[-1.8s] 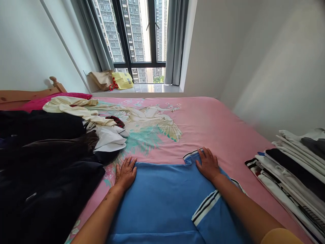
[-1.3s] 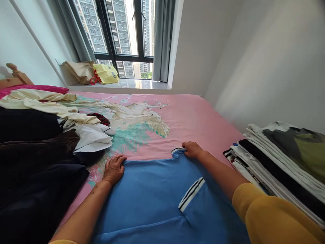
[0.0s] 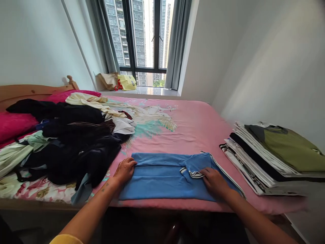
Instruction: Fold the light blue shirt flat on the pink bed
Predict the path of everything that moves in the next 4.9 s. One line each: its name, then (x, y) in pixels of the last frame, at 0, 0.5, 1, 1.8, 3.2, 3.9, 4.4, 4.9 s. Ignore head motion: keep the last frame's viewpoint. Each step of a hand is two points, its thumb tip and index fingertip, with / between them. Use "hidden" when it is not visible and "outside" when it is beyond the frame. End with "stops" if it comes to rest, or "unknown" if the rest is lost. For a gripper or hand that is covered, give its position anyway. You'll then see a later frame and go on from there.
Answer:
light blue shirt with striped trim: (174, 177) (170, 176) (171, 174) (176, 179) (169, 177) (167, 175) stops
left hand: (134, 166)/(139, 163) (199, 198)/(204, 187) (195, 170)/(193, 166) (164, 167)/(160, 161) (174, 160)/(177, 158) (189, 163)/(189, 155) stops
right hand: (205, 176)/(199, 173) (200, 170)/(197, 169) (203, 171)/(200, 172) (185, 165)/(184, 158) (207, 156)/(208, 158) (205, 153)/(202, 155) (203, 153)/(201, 156) unknown

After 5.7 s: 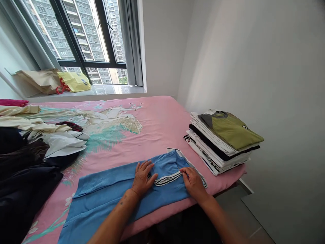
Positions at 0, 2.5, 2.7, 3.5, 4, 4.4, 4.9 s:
left hand: (157, 175)/(157, 166) (166, 187)/(173, 182) (166, 188)/(173, 182) (159, 165)/(159, 157) (165, 168)/(159, 157) (166, 177)/(163, 163) (167, 186)/(168, 178)

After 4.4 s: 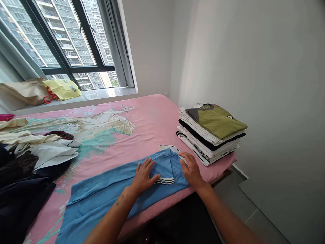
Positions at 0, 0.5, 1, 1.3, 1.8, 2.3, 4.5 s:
light blue shirt with striped trim: (129, 187) (130, 190) (132, 193) (132, 193) (132, 193) (133, 200) (128, 197)
left hand: (158, 174)/(155, 161) (159, 182)/(160, 174) (160, 186)/(160, 171) (137, 200)/(137, 185) outside/(55, 240) (56, 242)/outside unknown
right hand: (181, 159)/(178, 153) (188, 170)/(185, 165) (185, 171)/(181, 167) (174, 187)/(166, 179) (151, 187)/(149, 178) outside outside

